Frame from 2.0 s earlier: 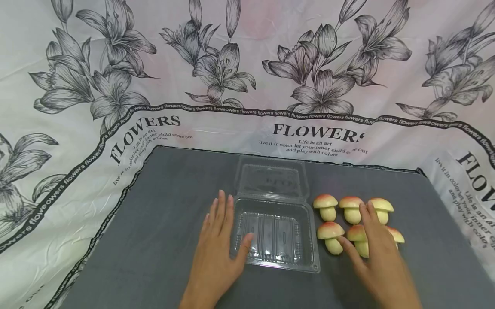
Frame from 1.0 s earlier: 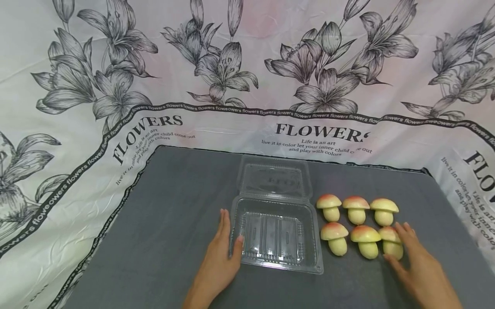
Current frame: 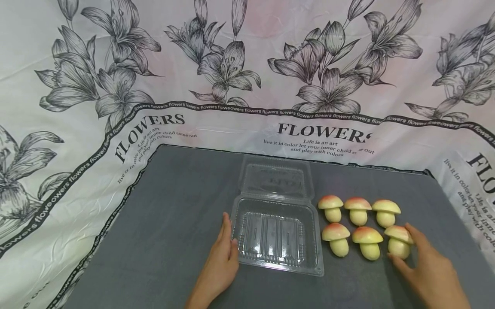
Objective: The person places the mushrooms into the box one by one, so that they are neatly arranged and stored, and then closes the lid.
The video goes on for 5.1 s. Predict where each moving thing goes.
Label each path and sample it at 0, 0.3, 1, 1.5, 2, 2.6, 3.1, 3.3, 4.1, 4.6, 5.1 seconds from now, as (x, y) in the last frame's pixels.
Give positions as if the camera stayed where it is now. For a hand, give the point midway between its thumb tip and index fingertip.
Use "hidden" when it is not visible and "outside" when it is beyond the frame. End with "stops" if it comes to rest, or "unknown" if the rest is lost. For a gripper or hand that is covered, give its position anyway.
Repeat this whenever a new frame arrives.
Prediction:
yellow mushroom with reddish cap: (399, 241) (400, 233) (364, 217) (345, 211) (321, 209) (298, 209) (279, 213) (272, 212) (258, 215) (253, 216) (250, 218)
right hand: (401, 238) (401, 229) (367, 219) (348, 211) (324, 211) (301, 212) (282, 214) (275, 214) (260, 217) (255, 217) (252, 217)

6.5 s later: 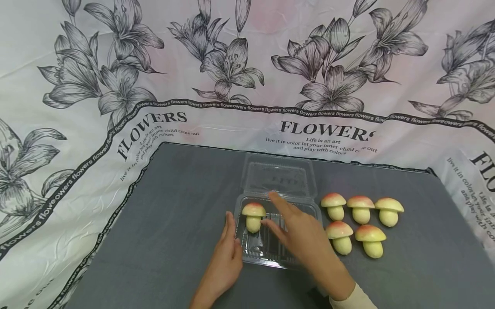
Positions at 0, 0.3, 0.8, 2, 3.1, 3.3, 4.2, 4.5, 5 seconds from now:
yellow mushroom with reddish cap: (371, 240) (371, 240) (371, 240) (371, 240) (373, 239) (373, 239) (375, 231) (372, 225) (357, 219)
right hand: (270, 208) (287, 205) (322, 207) (370, 234) (374, 240) (375, 241) (378, 230) (374, 226) (362, 221)

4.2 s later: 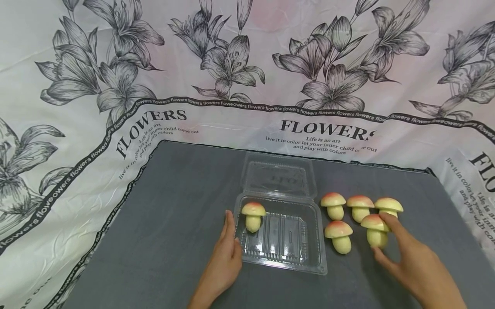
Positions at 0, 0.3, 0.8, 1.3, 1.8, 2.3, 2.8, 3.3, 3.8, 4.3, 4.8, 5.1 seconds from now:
yellow mushroom with reddish cap: (376, 231) (373, 225) (358, 219) (338, 212) (318, 214) (301, 216) (290, 217) (283, 217) (279, 217) stops
right hand: (378, 230) (374, 225) (362, 221) (341, 216) (322, 216) (303, 216) (293, 218) (285, 217) (281, 218) stops

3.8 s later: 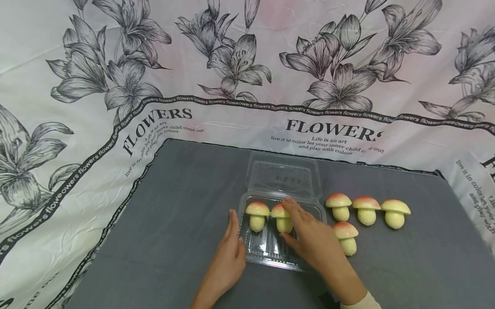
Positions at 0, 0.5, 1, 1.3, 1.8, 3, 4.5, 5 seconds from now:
right hand: (286, 218) (284, 218) (284, 219) (283, 219) (284, 219) (317, 204) (348, 238) (345, 237)

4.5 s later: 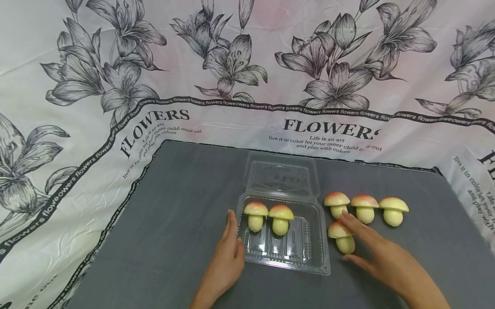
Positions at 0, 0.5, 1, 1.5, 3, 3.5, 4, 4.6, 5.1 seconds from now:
yellow mushroom with reddish cap: (343, 236) (343, 236) (342, 237) (342, 236) (333, 218) (324, 217) (313, 217) (306, 219) (304, 218)
right hand: (346, 237) (343, 236) (346, 237) (347, 236) (339, 219) (327, 220) (317, 220) (308, 220) (304, 219)

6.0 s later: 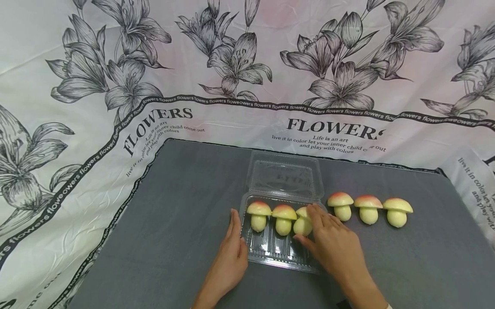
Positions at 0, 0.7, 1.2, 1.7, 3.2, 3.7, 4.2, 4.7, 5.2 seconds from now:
right hand: (306, 221) (304, 221) (303, 220) (303, 220) (347, 200) (367, 198) (383, 199) (389, 202) (394, 207)

